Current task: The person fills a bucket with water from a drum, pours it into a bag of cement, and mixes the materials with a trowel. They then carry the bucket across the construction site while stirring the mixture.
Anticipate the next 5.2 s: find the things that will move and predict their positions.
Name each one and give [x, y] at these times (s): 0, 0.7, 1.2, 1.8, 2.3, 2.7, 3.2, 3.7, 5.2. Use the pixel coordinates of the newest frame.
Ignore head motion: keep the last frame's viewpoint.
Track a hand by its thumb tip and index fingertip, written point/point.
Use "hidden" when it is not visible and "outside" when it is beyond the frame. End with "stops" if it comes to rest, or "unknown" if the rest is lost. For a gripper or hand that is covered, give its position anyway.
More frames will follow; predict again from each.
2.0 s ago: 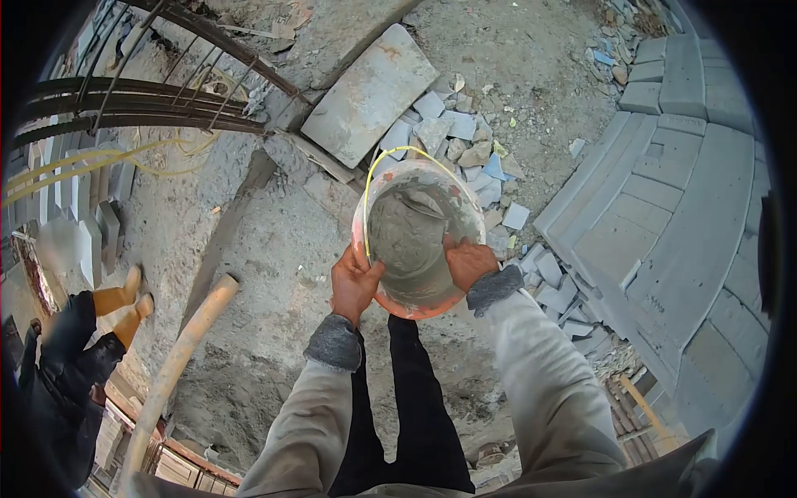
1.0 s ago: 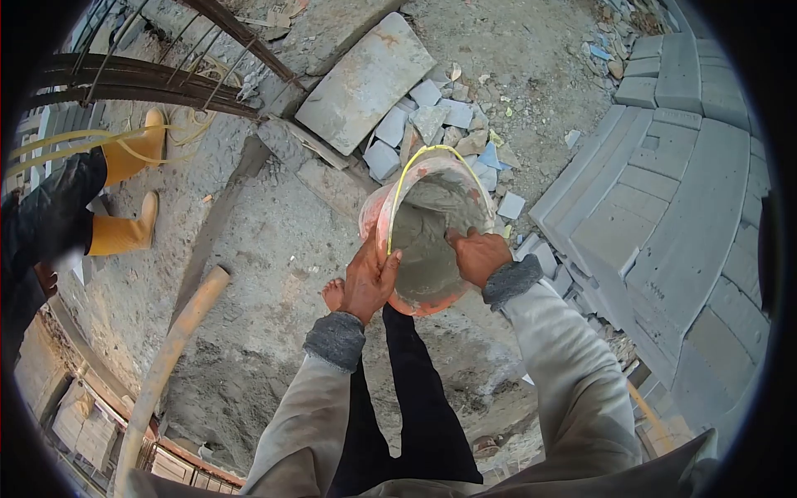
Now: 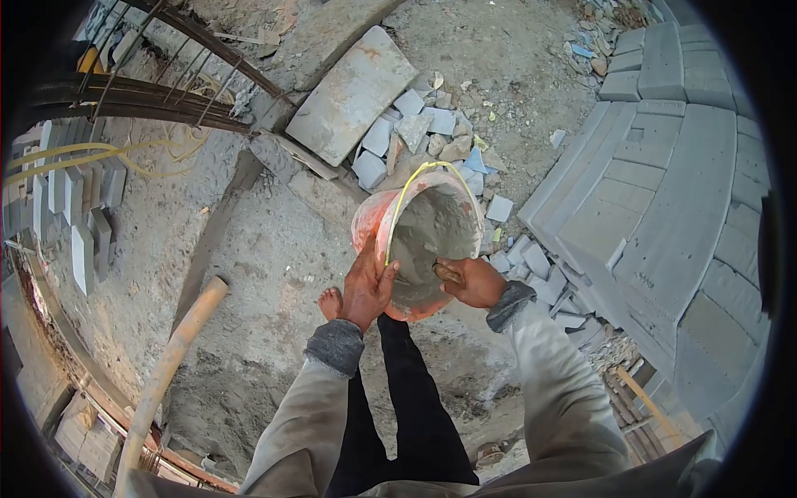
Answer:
orange bucket with yellow handle: [418, 242] [424, 246] [424, 243] [416, 242] [389, 229] [372, 241] [368, 243] [384, 257] [400, 254]
trowel with wooden handle: [432, 261] [453, 222] [477, 238] [443, 293] [362, 277] [392, 241] [386, 254] [394, 272] [420, 260]
left hand: [394, 265]/[372, 236] [400, 269]/[380, 236] [398, 258]/[384, 234] [384, 251]/[376, 232] [331, 255]/[333, 244] [320, 274]/[322, 268] [298, 234]/[310, 256] [317, 257]/[329, 270] [347, 248]/[352, 256]
right hand: [448, 289]/[444, 273] [472, 252]/[464, 227] [490, 278]/[484, 250] [453, 297]/[447, 301] [391, 280]/[368, 281] [389, 268]/[395, 256] [396, 280]/[393, 263] [424, 298]/[416, 276] [433, 296]/[428, 268]

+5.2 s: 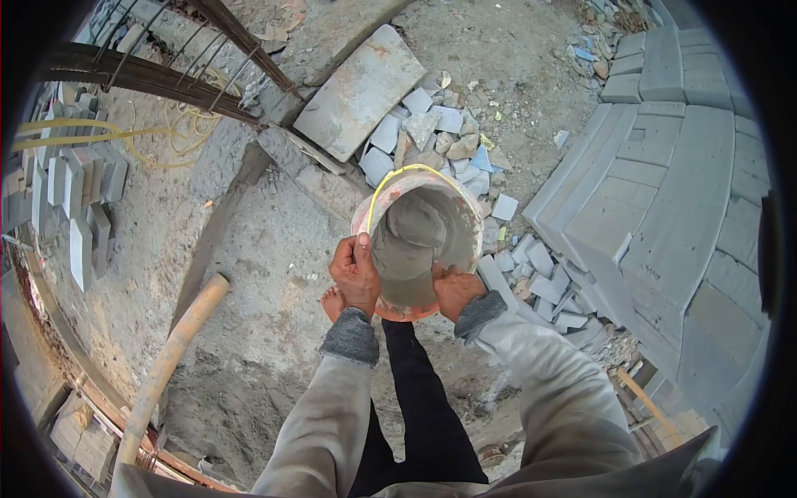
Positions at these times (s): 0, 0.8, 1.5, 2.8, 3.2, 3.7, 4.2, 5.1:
orange bucket with yellow handle: [416, 244] [422, 241] [421, 235] [365, 249] [373, 240] [373, 240] [383, 232] [381, 237]
trowel with wooden handle: [433, 253] [442, 272] [422, 270] [386, 263] [367, 275] [364, 276] [381, 248] [369, 266]
left hand: [362, 237]/[367, 246] [355, 238]/[368, 246] [351, 227]/[361, 236] [303, 256]/[306, 250] [312, 229]/[315, 228] [302, 223]/[312, 218] [328, 221]/[327, 207] [325, 244]/[320, 214]
right hand: [446, 288]/[441, 260] [447, 283]/[447, 281] [425, 295]/[428, 270] [367, 298]/[376, 279] [377, 292]/[383, 277] [376, 289]/[382, 275] [396, 275]/[397, 266] [374, 280]/[381, 258]

